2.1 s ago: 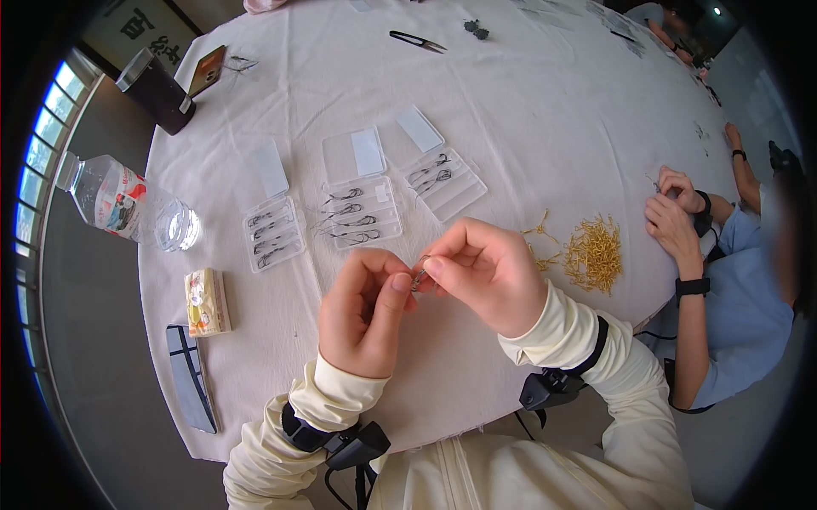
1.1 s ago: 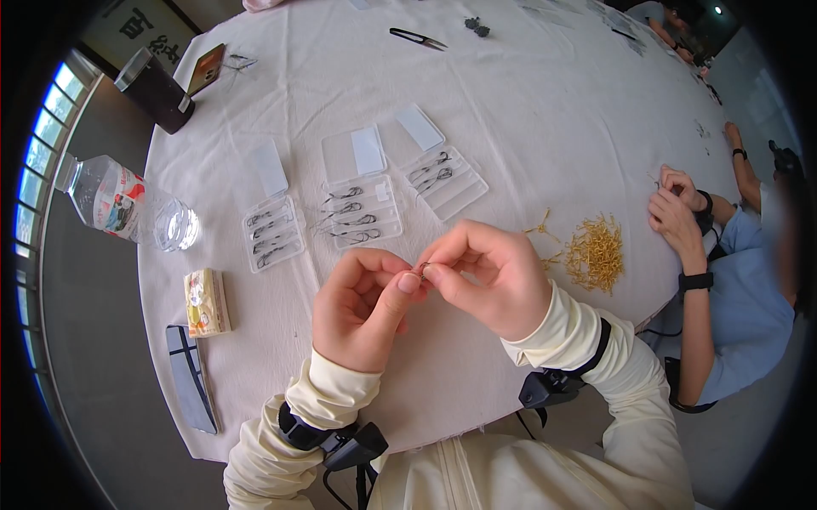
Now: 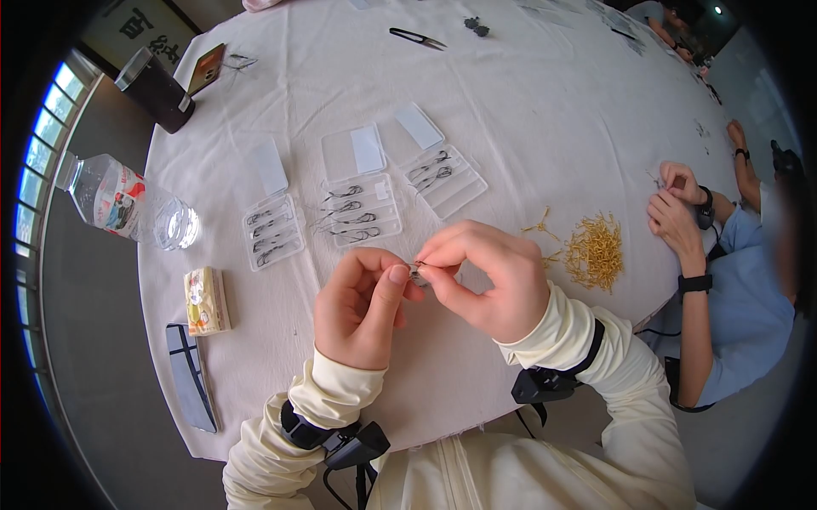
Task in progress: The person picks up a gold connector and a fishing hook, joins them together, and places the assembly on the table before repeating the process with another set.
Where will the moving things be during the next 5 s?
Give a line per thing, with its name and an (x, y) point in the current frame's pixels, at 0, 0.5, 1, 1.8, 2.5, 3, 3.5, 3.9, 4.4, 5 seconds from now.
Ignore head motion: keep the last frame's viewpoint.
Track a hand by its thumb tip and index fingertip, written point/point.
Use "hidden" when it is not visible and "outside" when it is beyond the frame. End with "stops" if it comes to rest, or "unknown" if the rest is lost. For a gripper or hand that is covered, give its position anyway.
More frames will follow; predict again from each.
black thread snips: (417, 38) (417, 38) (417, 38) (417, 38) (413, 36) (454, 92) (541, 70) (607, 126) (613, 124) (613, 124)
small gold connector: (411, 269) (414, 272) (419, 279) (408, 295) (423, 287) (431, 284) (424, 285) (417, 284) stops
dark fishing hook with line: (417, 272) (417, 272) (422, 276) (416, 284) (432, 284) (441, 283) (434, 286) (427, 286) (419, 288) (429, 284)
left hand: (400, 267)/(402, 271) (405, 277)/(398, 273) (399, 284)/(401, 281) (401, 273)/(401, 279) (415, 281)/(411, 282) (422, 273)/(419, 276) (416, 272)/(416, 277) (411, 263)/(413, 270) (401, 263)/(405, 268) (402, 264)/(404, 264)
right hand: (429, 267)/(438, 261) (430, 275)/(441, 272) (436, 278)/(446, 273) (444, 252)/(445, 263) (414, 47)/(426, 29) (510, 74)/(501, 61) (553, 71)/(535, 62) (592, 121)/(579, 106) (434, 297)/(428, 279) (452, 291)/(460, 285)

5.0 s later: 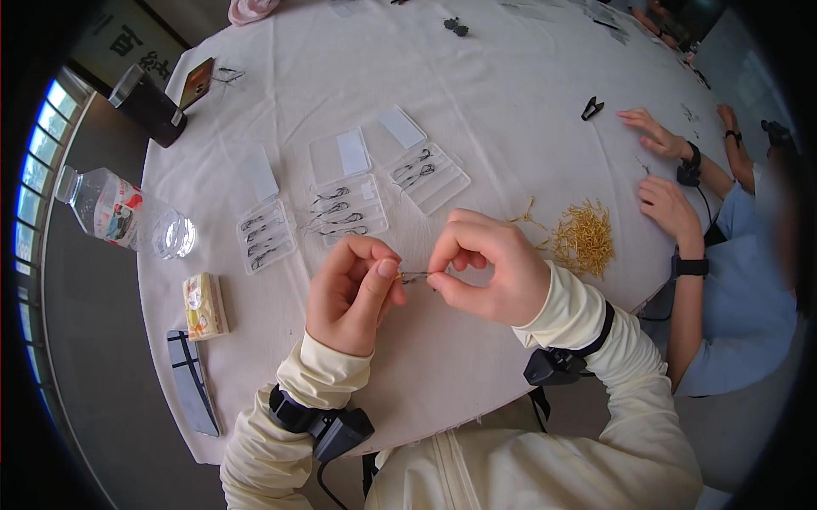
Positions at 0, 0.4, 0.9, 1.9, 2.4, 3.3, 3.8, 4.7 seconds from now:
small gold connector: (401, 275) (400, 279) (406, 282) (390, 269) (406, 262) (415, 272) (422, 285) (418, 279)
left hand: (387, 257)/(390, 257) (387, 260)/(390, 263) (395, 266)/(393, 268) (376, 251)/(384, 249) (395, 267)/(400, 253) (405, 272)/(407, 265) (412, 284)/(410, 276) (408, 280)/(406, 272)
right hand: (439, 282)/(445, 275) (438, 281)/(442, 269) (428, 285)/(419, 276) (437, 277)/(442, 271) (439, 278)/(437, 273) (442, 284)/(445, 277) (441, 287)/(442, 282) (433, 286)/(439, 276)

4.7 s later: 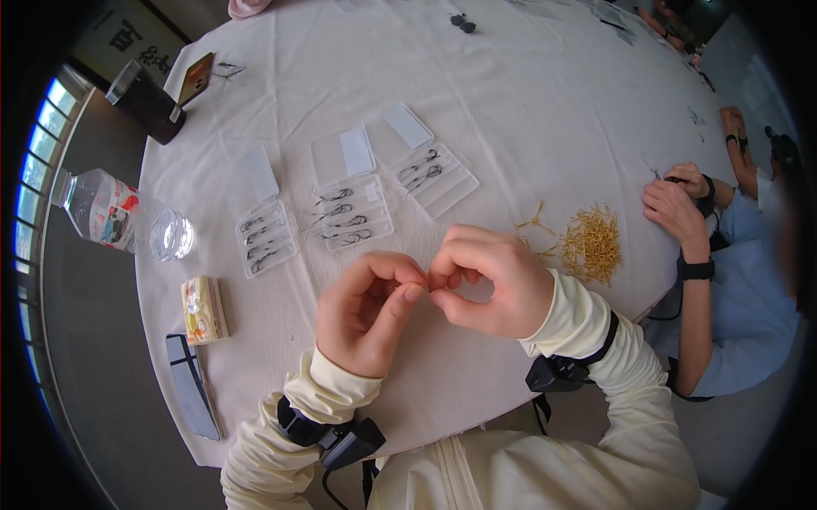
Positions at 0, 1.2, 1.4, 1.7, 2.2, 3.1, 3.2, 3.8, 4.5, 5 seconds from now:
small gold connector: (425, 288) hidden hidden (437, 282) (415, 275) (419, 276) (420, 277) (421, 283) (418, 284) (405, 272)
dark fishing hook with line: (429, 292) (436, 298) (438, 289) (442, 277) (443, 294) (431, 285) (438, 296) hidden hidden (411, 270)
left hand: (415, 289)/(413, 280) (428, 298)/(428, 287) (427, 295)/(427, 284) (428, 298)/(429, 289) (406, 279)/(397, 263) (409, 282)/(392, 266) (409, 282)/(392, 266) (412, 289)/(399, 272) (423, 293)/(419, 283) (396, 273)/(394, 264)
right hand: (441, 294)/(447, 285) (435, 270)/(428, 270) (438, 269)/(425, 267) (445, 262)/(432, 260) (436, 277)/(447, 249) (433, 288)/(452, 253) (433, 288)/(452, 253) (431, 288)/(432, 282) (429, 282)/(433, 274) (444, 260)/(431, 251)

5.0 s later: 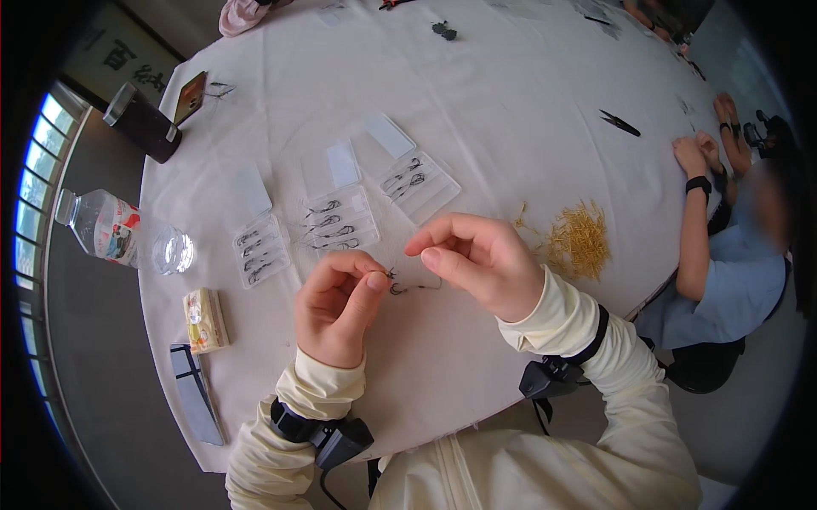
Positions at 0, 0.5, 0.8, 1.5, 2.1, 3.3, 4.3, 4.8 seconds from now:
small gold connector: (387, 277) (381, 272) (381, 269) (395, 281) (395, 283) (393, 283) (403, 286) (405, 287)
dark fishing hook with line: (392, 274) (389, 278) (401, 255) (402, 276) (402, 281) (401, 284) (406, 282) (407, 277)
left hand: (378, 278)/(376, 270) (369, 273)/(365, 263) (367, 273)/(366, 269) (388, 288)/(378, 283) (389, 287)/(381, 281) (386, 284)/(381, 279) (392, 291)/(389, 284) (392, 293)/(394, 285)
right hand: (422, 263)/(411, 255) (392, 287)/(391, 283) (413, 261)/(414, 260) (409, 278)/(414, 272) (413, 281)/(411, 276) (413, 286)/(415, 279) (419, 285)/(431, 282) (415, 285)/(427, 278)

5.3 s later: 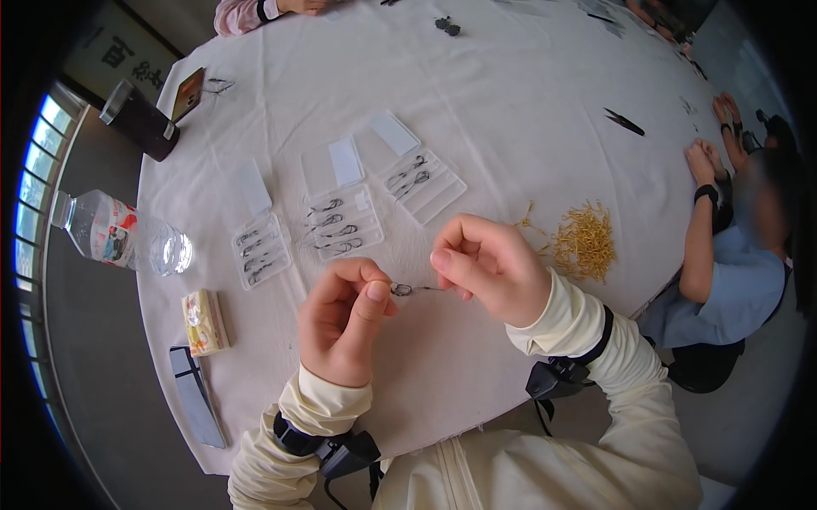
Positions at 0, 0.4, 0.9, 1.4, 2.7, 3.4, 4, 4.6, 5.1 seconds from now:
dark fishing hook with line: (401, 289) (386, 288) (393, 291) (402, 299) (406, 282) (403, 285) (408, 272) (397, 286) (406, 288)
left hand: (380, 282)/(382, 279) (354, 275)/(361, 263) (362, 278)/(369, 268) unknown
right hand: (432, 259)/(436, 266) (405, 298)/(383, 288) (408, 289)/(390, 299) (411, 283)/(395, 302) (418, 283)/(418, 283) (424, 275)/(420, 272) (421, 269)/(423, 268) (410, 284)/(399, 286) (417, 280)/(411, 279)

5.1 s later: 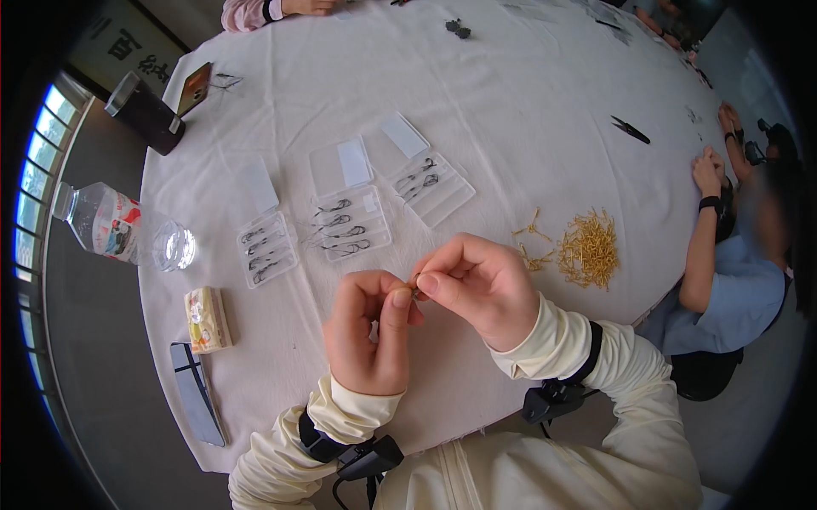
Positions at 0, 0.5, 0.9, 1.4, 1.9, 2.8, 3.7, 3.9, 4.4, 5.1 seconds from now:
small gold connector: (411, 288) (411, 287) (411, 291) (417, 298) (415, 302) (430, 320) (427, 320) (413, 305) (401, 296) (415, 304)
dark fishing hook with line: (416, 291) (417, 291) (417, 292) (415, 291) (413, 292) (427, 312) (429, 314) (421, 299) (410, 295) (423, 298)
left hand: (401, 290)/(396, 293) (401, 294)/(401, 291) (400, 295)/(402, 293) (402, 300)/(398, 300) (399, 299)/(396, 300) (416, 316)/(410, 315) (416, 316)/(408, 311) (401, 298)/(404, 297) (385, 283)/(393, 286) (402, 297)/(401, 296)
right hand: (427, 283)/(421, 282) (428, 288)/(436, 284) (432, 294)/(445, 294) (437, 314)/(451, 306) (439, 317)/(441, 306) (445, 316)/(463, 307) (435, 314)/(451, 305) (446, 283)/(445, 287) (425, 292)/(411, 319) (433, 286)/(424, 299)

